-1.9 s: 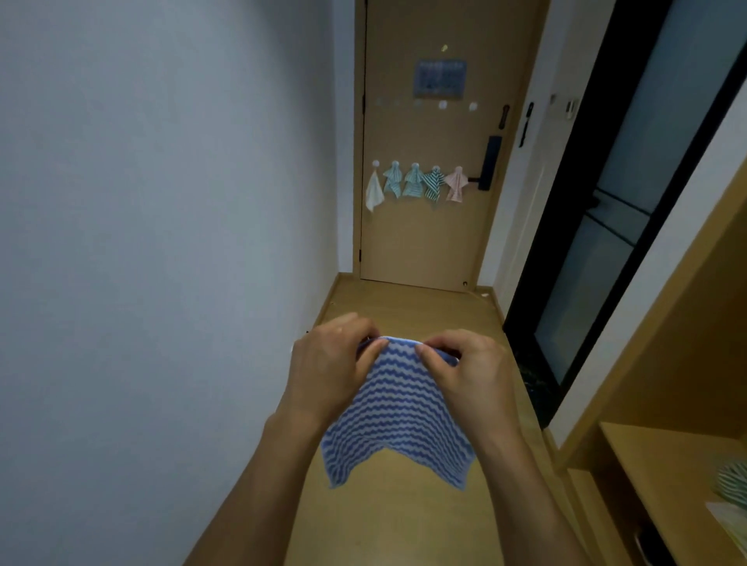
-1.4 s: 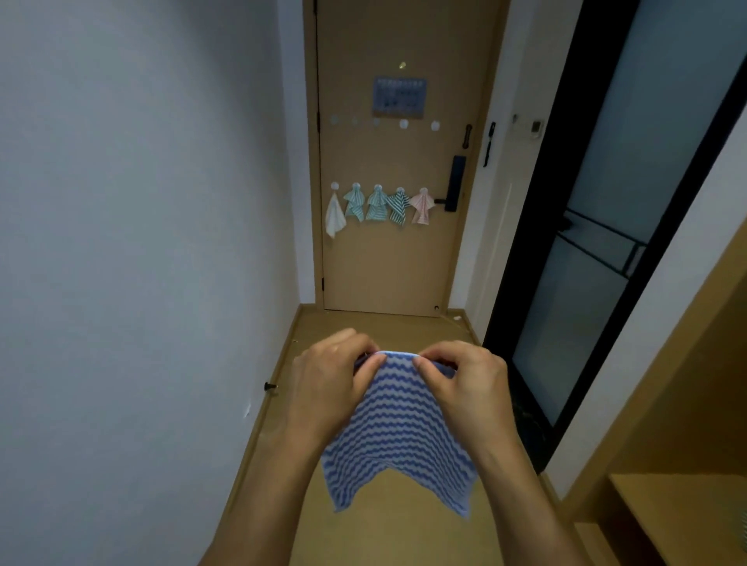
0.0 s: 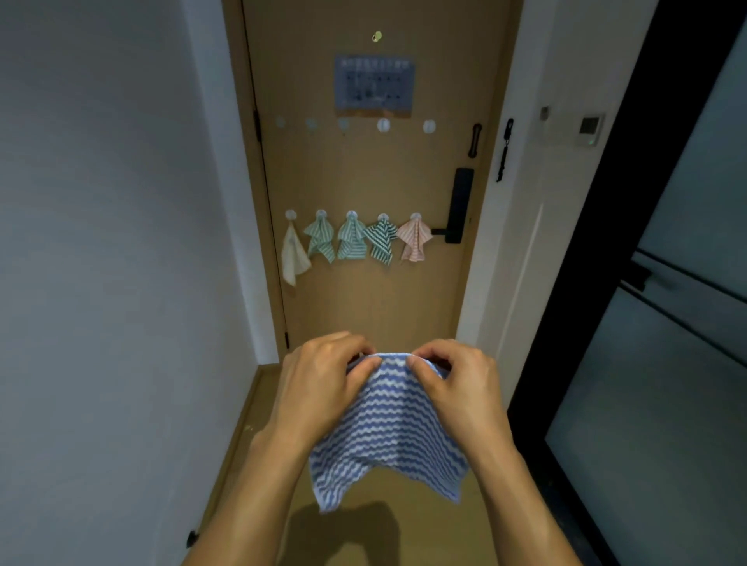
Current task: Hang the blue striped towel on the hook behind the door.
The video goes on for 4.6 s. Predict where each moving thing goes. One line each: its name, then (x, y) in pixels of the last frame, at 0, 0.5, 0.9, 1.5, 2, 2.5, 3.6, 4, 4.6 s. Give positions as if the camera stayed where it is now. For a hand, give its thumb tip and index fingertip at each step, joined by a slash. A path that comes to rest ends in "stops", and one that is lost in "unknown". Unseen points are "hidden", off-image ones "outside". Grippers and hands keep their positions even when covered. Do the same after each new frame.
blue and white striped towel: (390, 422) (407, 287) (407, 238) (422, 187) (433, 161) (430, 146) (428, 150) (431, 146) (435, 138)
left hand: (379, 356)/(370, 361) (403, 252)/(400, 257) (408, 210)/(407, 215) (419, 163)/(417, 170) (426, 136)/(423, 142) (424, 117)/(422, 124) unknown
right hand: (412, 360)/(411, 366) (427, 257)/(424, 261) (426, 217)/(424, 219) (432, 168)/(430, 169) (438, 138)/(439, 142) (439, 119)/(438, 125) (433, 128)/(433, 134) (437, 137)/(437, 130) (425, 158)/(425, 149)

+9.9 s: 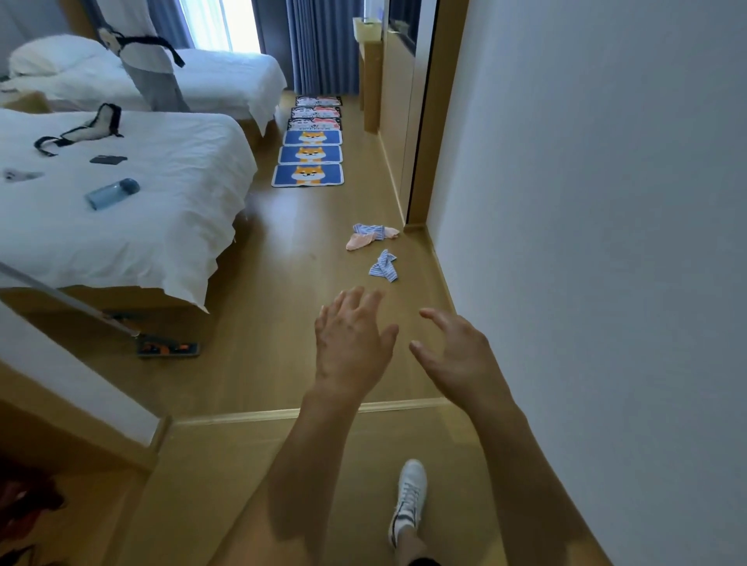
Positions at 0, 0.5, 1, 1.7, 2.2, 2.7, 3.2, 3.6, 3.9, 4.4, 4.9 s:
blue and white striped towel: (384, 266) (384, 266) (384, 266) (384, 266) (384, 266) (384, 266) (384, 266) (385, 264) (384, 260) (396, 202) (413, 104)
left hand: (395, 321)/(381, 283) (402, 212)/(390, 189) (402, 185)/(393, 169) (363, 148)/(359, 138) (365, 142)/(363, 137) (380, 183)/(382, 182) (376, 247)/(380, 244) (379, 266)/(382, 265) (382, 257)/(383, 259) (400, 191)/(399, 192) (423, 84)/(422, 87)
right hand: (409, 338)/(420, 304) (414, 220)/(418, 202) (419, 191)/(425, 180) (381, 155)/(386, 152) (383, 157)/(387, 158) (389, 191)/(391, 193) (383, 252)/(386, 252) (381, 271)/(386, 270) (389, 263)/(387, 263) (403, 192)/(405, 194) (422, 84)/(423, 88)

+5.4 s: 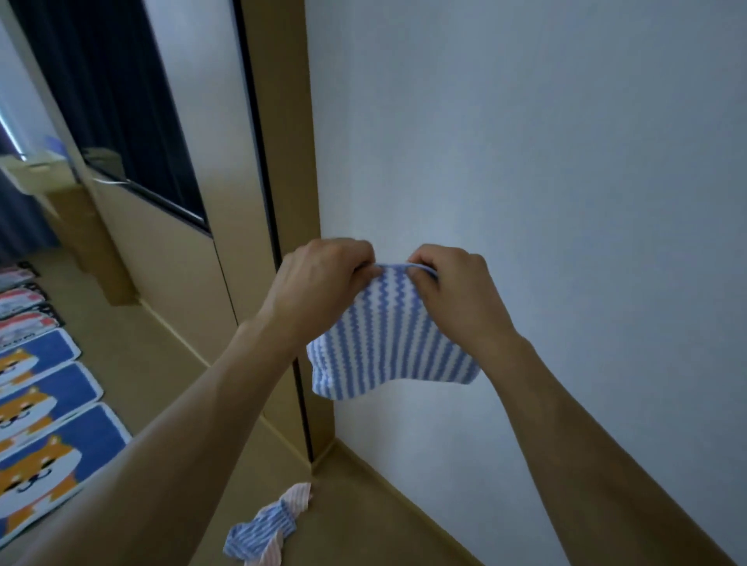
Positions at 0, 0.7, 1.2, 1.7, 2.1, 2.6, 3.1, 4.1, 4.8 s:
blue and white striped towel: (389, 333) (603, 514) hidden hidden hidden hidden hidden hidden hidden
left hand: (378, 262)/(366, 271) (633, 402)/(603, 397) unknown
right hand: (414, 266)/(409, 278) (683, 427)/(665, 443) unknown

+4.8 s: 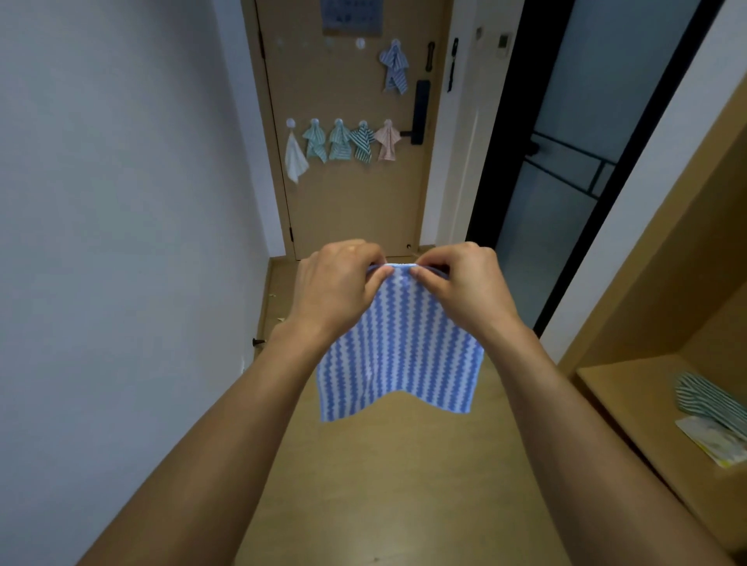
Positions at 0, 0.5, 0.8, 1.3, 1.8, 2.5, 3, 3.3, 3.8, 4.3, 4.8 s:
blue and white striped towel: (400, 338) (385, 252) (385, 213) (367, 179) (352, 154) (359, 124) (365, 106) (365, 92) (364, 77) (362, 71) (362, 70)
left hand: (390, 262)/(378, 269) (386, 190)/(377, 195) (383, 157)/(374, 163) (361, 131)/(353, 138) (347, 115)/(343, 120) (356, 89)/(352, 95) (361, 73)/(357, 78) (359, 59)/(354, 65) (356, 46)/(354, 51) (358, 37)/(356, 39) (354, 50)/(356, 53)
right hand: (412, 265)/(415, 273) (399, 194)/(399, 200) (391, 160)/(392, 167) (368, 136)/(370, 141) (356, 118)/(358, 122) (362, 93)/(363, 96) (369, 75)/(369, 79) (367, 62)/(367, 66) (367, 47)/(368, 53) (367, 40)/(373, 44) (364, 52)/(364, 59)

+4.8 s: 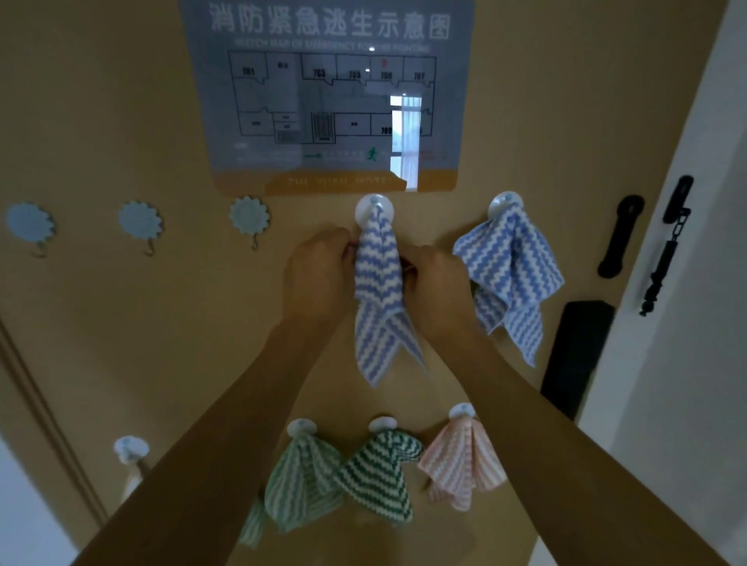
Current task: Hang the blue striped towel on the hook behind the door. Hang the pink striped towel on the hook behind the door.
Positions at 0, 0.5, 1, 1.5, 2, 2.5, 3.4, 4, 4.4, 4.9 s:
left hand: (348, 243)/(355, 248) (339, 305)/(332, 286) (361, 365)/(335, 329) outside/(241, 539) unknown
right hand: (393, 257)/(391, 268) (397, 313)/(407, 274) (402, 372)/(406, 312) (353, 544)/(341, 479) outside unknown

